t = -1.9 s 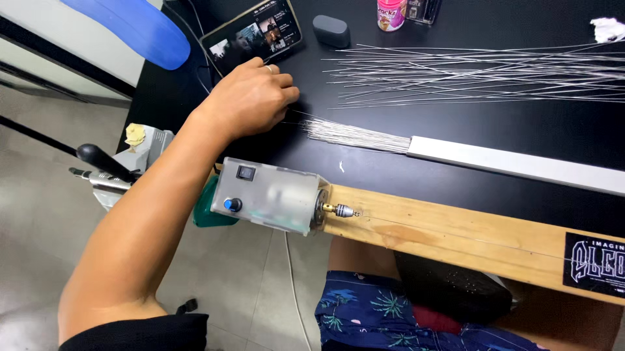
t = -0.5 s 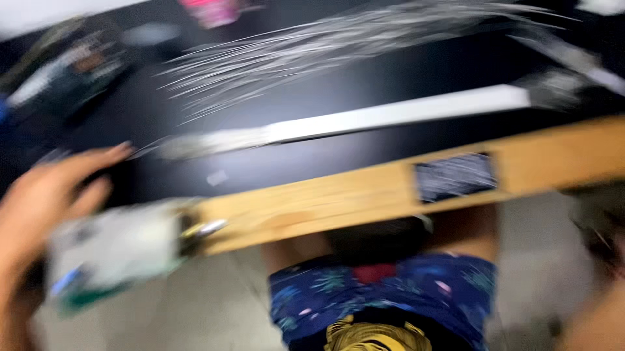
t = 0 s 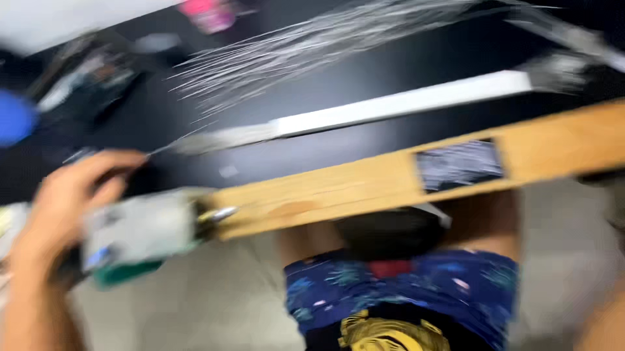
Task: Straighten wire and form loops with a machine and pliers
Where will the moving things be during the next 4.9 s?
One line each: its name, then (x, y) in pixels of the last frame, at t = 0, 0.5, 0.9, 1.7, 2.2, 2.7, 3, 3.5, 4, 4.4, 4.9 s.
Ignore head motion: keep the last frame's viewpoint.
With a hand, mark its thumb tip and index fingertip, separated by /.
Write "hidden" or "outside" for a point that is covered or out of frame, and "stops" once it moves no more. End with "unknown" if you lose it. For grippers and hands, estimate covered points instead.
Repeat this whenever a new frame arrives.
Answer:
thin silver wire strand: (164, 148) hidden hidden hidden hidden hidden (227, 290) (315, 333) (429, 233) (430, 227) (438, 230)
left hand: (116, 187)/(140, 164) outside (313, 289)/(310, 269) (256, 261)/(245, 244) (259, 269)/(236, 268) (229, 273)/(208, 260) (239, 276)/(256, 282) (258, 337)/(264, 318) (427, 213)/(441, 196) (424, 204)/(444, 185) (422, 204)/(434, 194)

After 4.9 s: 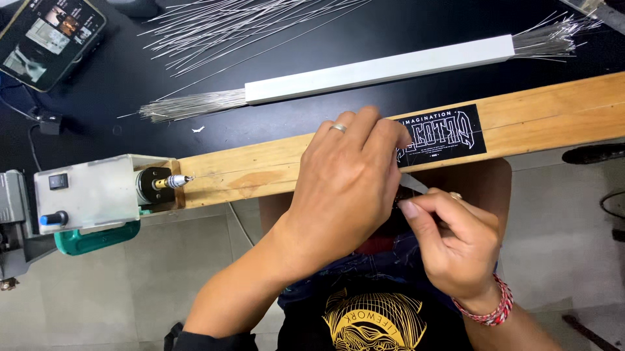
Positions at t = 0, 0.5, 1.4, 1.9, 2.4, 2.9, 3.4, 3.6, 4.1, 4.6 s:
thin silver wire strand: (402, 185) (429, 179) (407, 200) (408, 210) (404, 201) (410, 205) (403, 201) stops
left hand: (385, 156)/(397, 145) (400, 140)/(396, 149) (421, 230)/(422, 219) (426, 230)/(426, 233) (426, 231)/(423, 234) (429, 223)/(426, 215) (422, 222)/(423, 227) (420, 224)/(421, 228) (381, 164)/(401, 139) (194, 202)/(156, 174)
right hand: (408, 200)/(407, 219) (437, 191)/(434, 206) (435, 251)/(414, 238) (433, 272)/(415, 262) (422, 267)/(417, 256) (423, 268)/(418, 250) (431, 260)/(417, 251) (422, 261)/(417, 251) (411, 241)/(406, 236) (404, 239)/(399, 231)

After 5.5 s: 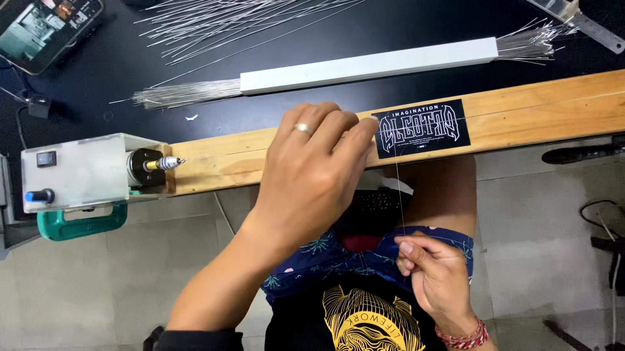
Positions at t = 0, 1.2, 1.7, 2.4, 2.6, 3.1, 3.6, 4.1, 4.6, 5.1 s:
thin silver wire strand: (400, 195) (399, 195) (404, 191) (416, 189) (419, 185) (430, 183) (438, 174) (444, 169) (448, 165) (453, 158)
left hand: (368, 132)/(369, 125) (365, 128)/(373, 132) (364, 128)/(375, 130) (378, 128)/(377, 131) (382, 128)/(378, 131) (384, 128)/(381, 129) (385, 126)/(380, 126) (382, 125)/(380, 125) (384, 123)/(379, 125) (381, 134)/(382, 127)
right hand: (402, 246)/(398, 240) (403, 247)/(399, 240) (412, 242)/(405, 236) (422, 238)/(416, 233) (425, 236)/(419, 229) (433, 225)/(427, 220) (441, 213)/(436, 208) (444, 202)/(438, 196) (448, 197)/(443, 191) (453, 185)/(446, 180)

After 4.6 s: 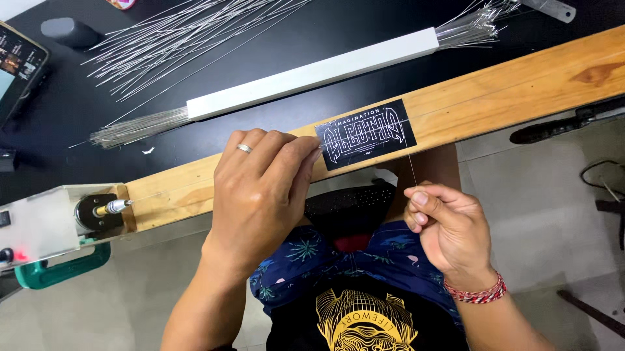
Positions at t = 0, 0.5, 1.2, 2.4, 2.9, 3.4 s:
thin silver wire strand: (411, 164) (412, 157) (407, 164) (405, 154) (480, 200) (422, 228)
blue-handled cutting pliers: hidden hidden outside (426, 198) (552, 189) outside
left hand: (316, 144)/(312, 146) (307, 159)/(308, 151) (414, 177)/(422, 179) (403, 173)/(411, 167) (467, 217)/(468, 191) (416, 239)/(422, 229)
right hand: (415, 196)/(409, 190) (415, 185)/(408, 180) (615, 131)/outside (422, 194)/(403, 199) (529, 172)/(560, 162) outside

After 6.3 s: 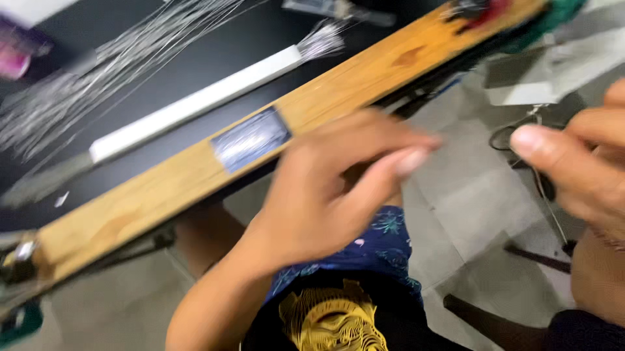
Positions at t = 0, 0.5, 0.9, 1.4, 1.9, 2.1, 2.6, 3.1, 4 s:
thin silver wire strand: (469, 143) (413, 139) (415, 130) (408, 126) (422, 163) (443, 160) (441, 134) (448, 119) (476, 125)
blue-handled cutting pliers: (437, 92) (437, 92) (437, 92) (437, 92) (437, 92) (437, 92) (437, 92) (468, 115) hidden
left hand: (421, 155)/(441, 144) (379, 144)/(425, 166) (362, 181)/(401, 197) (348, 173)/(391, 185) (413, 162)/(426, 157) (434, 157)/(441, 153) (438, 131)/(437, 139) (447, 119)/(444, 126) (471, 126)/(471, 131)
right hand: (544, 141)/(531, 128) (482, 151)/(434, 135) (468, 86)/(461, 77) (467, 91)/(459, 85) (423, 158)/(423, 178) (429, 166)/(422, 177) (485, 136)/(474, 140) (460, 124)/(453, 112) (499, 148)/(489, 120)

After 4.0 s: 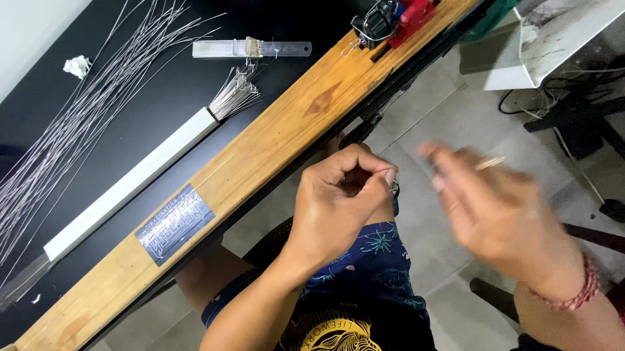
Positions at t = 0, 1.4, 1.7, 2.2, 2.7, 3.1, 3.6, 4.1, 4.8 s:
thin silver wire strand: (395, 173) (178, 229) (171, 223) (177, 217) (188, 219) (192, 219) (246, 227) (264, 243) (281, 254)
left hand: (390, 174)/(391, 181) (138, 244)/(128, 235) (122, 242)/(131, 229) (140, 235)/(140, 221) (148, 216)/(154, 233) (167, 222)/(160, 223) (133, 271)/(146, 258) (266, 258)/(270, 260) (264, 246)/(268, 253)
right hand: (439, 183)/(424, 150) (208, 221)/(214, 220) (203, 217)/(208, 223) (202, 212)/(208, 221) (211, 210)/(218, 215) (208, 218)/(213, 226) (270, 244)/(261, 235) (311, 276)/(296, 279) (330, 291)/(318, 288)

